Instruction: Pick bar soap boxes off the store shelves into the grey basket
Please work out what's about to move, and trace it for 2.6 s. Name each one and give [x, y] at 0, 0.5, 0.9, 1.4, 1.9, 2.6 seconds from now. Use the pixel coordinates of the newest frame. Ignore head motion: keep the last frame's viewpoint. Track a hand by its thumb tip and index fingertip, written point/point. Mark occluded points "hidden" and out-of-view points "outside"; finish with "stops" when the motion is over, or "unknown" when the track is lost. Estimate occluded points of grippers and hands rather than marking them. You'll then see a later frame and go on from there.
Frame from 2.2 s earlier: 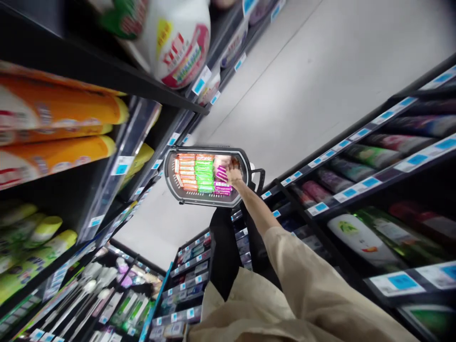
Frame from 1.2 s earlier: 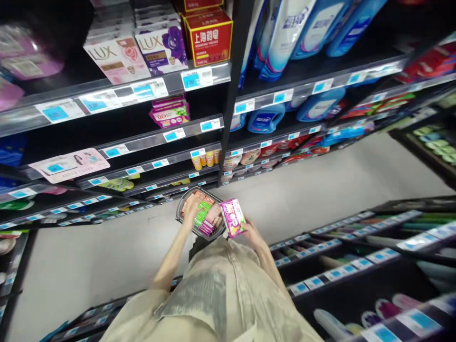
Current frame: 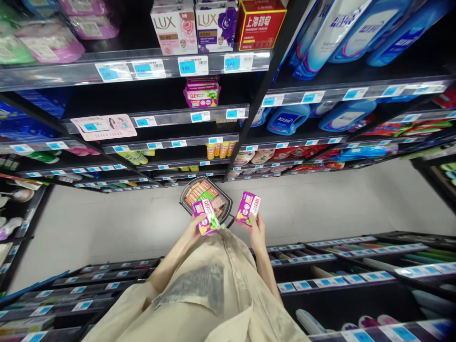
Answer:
purple soap pack: [206, 217] [216, 215] [219, 213] [201, 211] [189, 194] [196, 188]
purple soap pack: [248, 208] [228, 209] [226, 210] [210, 204] [200, 189] [205, 189]
left hand: [207, 215]/[210, 209] [216, 205]/[214, 200] [217, 207]/[209, 194] [202, 210]/[199, 193] [192, 190]/[192, 176] [201, 192]/[191, 172]
right hand: [248, 212]/[247, 209] [228, 213]/[225, 208] [221, 226]/[220, 205] [205, 199]/[213, 191] [199, 182]/[202, 179] [201, 183]/[207, 177]

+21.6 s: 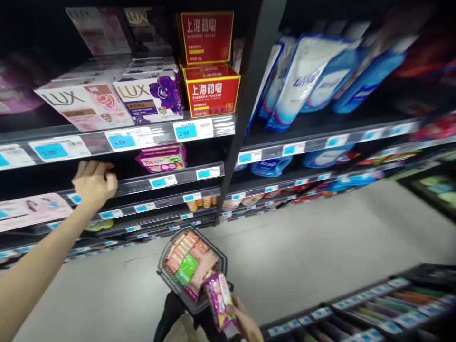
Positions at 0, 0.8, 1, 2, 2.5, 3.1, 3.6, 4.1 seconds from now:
purple soap pack: [222, 300] outside [190, 338] outside outside [171, 330] [143, 319] outside
purple soap pack: [214, 304] outside outside [191, 340] [201, 326] [210, 312] outside [171, 326]
left hand: [112, 170]/[114, 167] outside/[186, 324] outside/[189, 320] outside outside outside/[169, 327] [134, 311]/[147, 293] [131, 313]/[164, 295]
right hand: [228, 308]/[225, 296] outside/[199, 332] outside/[190, 331] unknown

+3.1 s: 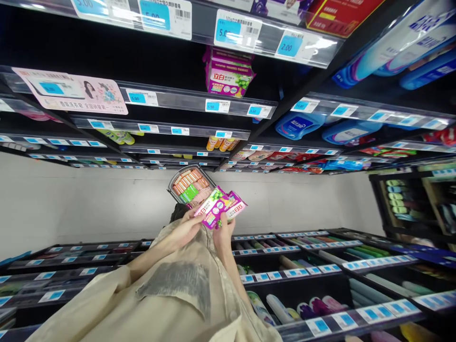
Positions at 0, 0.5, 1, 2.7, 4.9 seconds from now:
purple soap pack: [212, 207] [193, 199] [203, 210] [178, 79] hidden
purple soap pack: [232, 206] [221, 214] [215, 204] [193, 60] hidden
left hand: [206, 216]/[207, 207] [192, 192]/[190, 189] [189, 193]/[202, 192] [195, 98]/[192, 99] unknown
right hand: [222, 211]/[226, 208] [221, 218]/[229, 206] [212, 205]/[214, 202] [233, 229]/[229, 221] [234, 221]/[227, 217]

